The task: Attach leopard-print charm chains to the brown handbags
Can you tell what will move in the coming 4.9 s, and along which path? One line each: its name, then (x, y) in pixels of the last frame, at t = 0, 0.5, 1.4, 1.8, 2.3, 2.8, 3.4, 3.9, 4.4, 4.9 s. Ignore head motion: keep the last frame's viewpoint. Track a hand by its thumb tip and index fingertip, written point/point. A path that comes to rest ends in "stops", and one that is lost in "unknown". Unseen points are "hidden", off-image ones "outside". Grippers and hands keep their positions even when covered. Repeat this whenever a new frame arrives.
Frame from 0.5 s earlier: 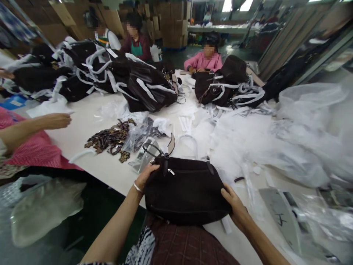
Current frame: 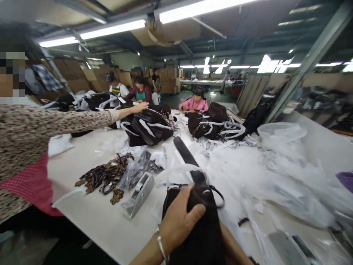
brown handbag with wrapped handles: (193, 225) (225, 230) (181, 234) (176, 231) (174, 229) (174, 231) (173, 228) stops
leopard-print charm chain: (247, 257) (247, 257) (247, 257) (247, 257) (247, 257) (250, 258) (266, 248) (226, 244) (213, 235) (215, 230)
left hand: (201, 207)/(195, 185) (208, 239)/(208, 218) (155, 210)/(151, 204) (195, 219)/(196, 214) (207, 212)/(202, 213) (208, 213)/(202, 213) (251, 256)/(259, 247) (232, 231)/(230, 240) (215, 228)/(218, 229) (212, 221)/(210, 214)

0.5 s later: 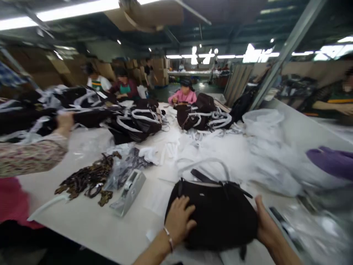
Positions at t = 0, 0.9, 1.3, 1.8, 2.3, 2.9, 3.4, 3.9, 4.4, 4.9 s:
brown handbag with wrapped handles: (212, 215) (172, 225) (167, 224) (164, 223) (165, 224) (164, 221) stops
leopard-print charm chain: (232, 232) (232, 232) (232, 232) (232, 232) (235, 234) (247, 223) (213, 226) (200, 220) (202, 216) (203, 212)
left hand: (196, 226)/(196, 207) (144, 207)/(140, 202) (184, 210)/(185, 204) (196, 201)/(191, 202) (197, 201)/(191, 202) (235, 234)/(241, 225) (218, 215)/(216, 223) (202, 215)/(205, 216) (199, 209)/(198, 202) (200, 212)/(200, 218)

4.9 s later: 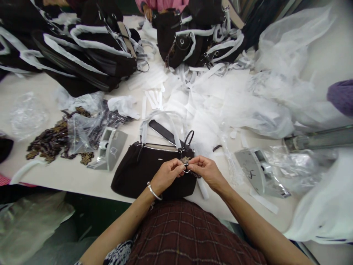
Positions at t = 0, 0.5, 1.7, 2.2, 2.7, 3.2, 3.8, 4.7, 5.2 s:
leopard-print charm chain: (187, 167) (188, 174) (185, 177) (187, 173) (184, 157) (183, 156) (183, 159) (183, 162) (176, 172)
left hand: (185, 166)/(185, 171) (184, 165)/(184, 168) (183, 171)/(186, 172) (176, 161)/(176, 159) (183, 151)/(178, 153) (182, 153)/(179, 154) (180, 153)/(178, 154) (181, 153)/(178, 153) (178, 162)/(179, 167)
right hand: (189, 166)/(191, 165) (188, 171)/(188, 168) (186, 173)/(187, 173) (188, 160)/(188, 165) (186, 151)/(187, 155) unknown

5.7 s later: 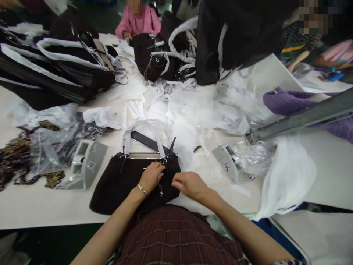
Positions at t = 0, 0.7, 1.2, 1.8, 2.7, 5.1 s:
brown handbag with wrapped handles: (135, 183) (136, 181) (124, 173) stops
leopard-print charm chain: (161, 180) (168, 174) (153, 169) stops
brown handbag with wrapped handles: hidden (180, 87) (180, 87) (180, 87) (179, 81) (198, 60)
brown handbag with wrapped handles: hidden (229, 63) (229, 63) (229, 63) (228, 52) hidden
left hand: (162, 173)/(166, 169) (171, 169)/(175, 165) (212, 172)/(208, 157) unknown
right hand: (175, 183)/(174, 184) (201, 160)/(202, 162) (206, 153)/(202, 154) (217, 149)/(213, 151) (210, 27)/(209, 32) unknown

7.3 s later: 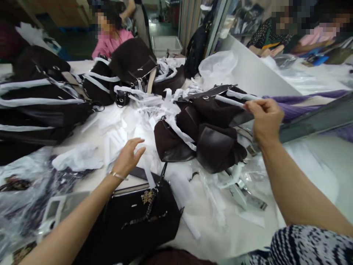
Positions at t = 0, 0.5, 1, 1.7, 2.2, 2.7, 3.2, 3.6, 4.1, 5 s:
brown handbag with wrapped handles: (135, 221) (125, 233) (116, 244) (112, 244) (120, 228) (119, 236) (119, 247) (110, 250) (104, 244) (104, 241)
leopard-print charm chain: (147, 205) (147, 205) (147, 205) (147, 205) (147, 205) (147, 205) (147, 205) (147, 205) (147, 212) (137, 228)
grey tape dispenser marked 4: (243, 191) (243, 191) (243, 191) (227, 196) (234, 189) (268, 207) (261, 202) stops
left hand: (146, 147)/(146, 141) (124, 237)/(126, 223) (112, 250)/(115, 236) (110, 250)/(115, 236) (111, 247)/(117, 233) unknown
right hand: (250, 106)/(248, 107) (201, 199)/(197, 201) (235, 201)/(232, 199) (243, 210)/(238, 207) (217, 186)/(213, 185) (247, 178)/(243, 179) (164, 242)/(165, 235) (143, 242)/(143, 244) (131, 252)/(132, 254) (142, 224)/(140, 227)

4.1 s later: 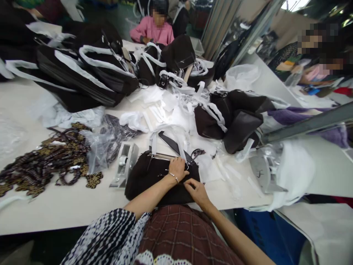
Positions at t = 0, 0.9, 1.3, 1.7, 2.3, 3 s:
left hand: (189, 172)/(184, 165) (187, 170)/(184, 169) (184, 171)/(184, 168) (199, 172)/(201, 176) (187, 179)/(186, 186) (187, 170)/(185, 171)
right hand: (187, 183)/(185, 186) (191, 170)/(188, 172) (190, 168)/(188, 170) (209, 159)/(209, 160) (189, 180)/(185, 180) (191, 168)/(192, 171)

